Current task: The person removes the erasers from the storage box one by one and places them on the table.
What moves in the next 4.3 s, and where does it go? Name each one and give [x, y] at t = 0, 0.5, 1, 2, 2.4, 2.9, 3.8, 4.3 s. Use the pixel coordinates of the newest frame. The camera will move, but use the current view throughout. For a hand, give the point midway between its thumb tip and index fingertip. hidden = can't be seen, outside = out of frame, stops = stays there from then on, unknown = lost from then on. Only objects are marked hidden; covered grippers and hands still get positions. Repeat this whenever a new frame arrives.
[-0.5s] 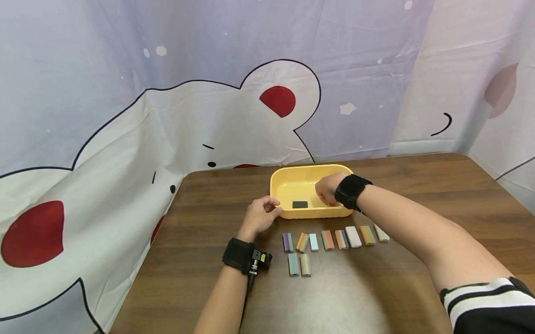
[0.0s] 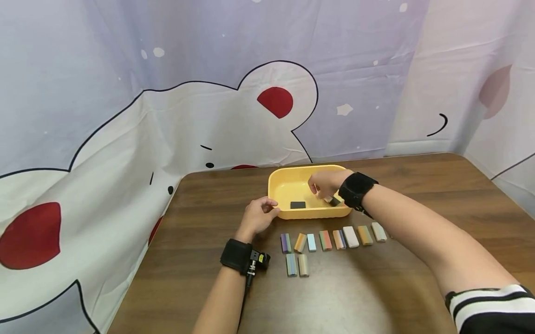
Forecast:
small white eraser: [319, 195] [317, 208] [316, 257] [316, 258] [316, 260] [316, 260] [316, 255] [316, 255]
right hand: [321, 197] [311, 206] [314, 251] [314, 254] [315, 255] [317, 266] [313, 201] unknown

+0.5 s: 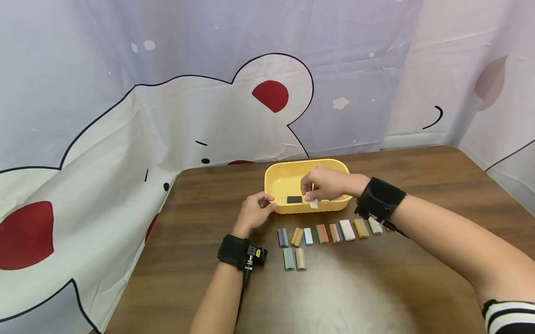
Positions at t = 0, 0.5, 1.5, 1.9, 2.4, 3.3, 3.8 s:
small white eraser: [313, 203] [313, 251] [312, 253] [313, 255] [313, 254] [313, 249] [313, 249]
right hand: [308, 200] [311, 246] [311, 248] [312, 250] [314, 260] [309, 196] unknown

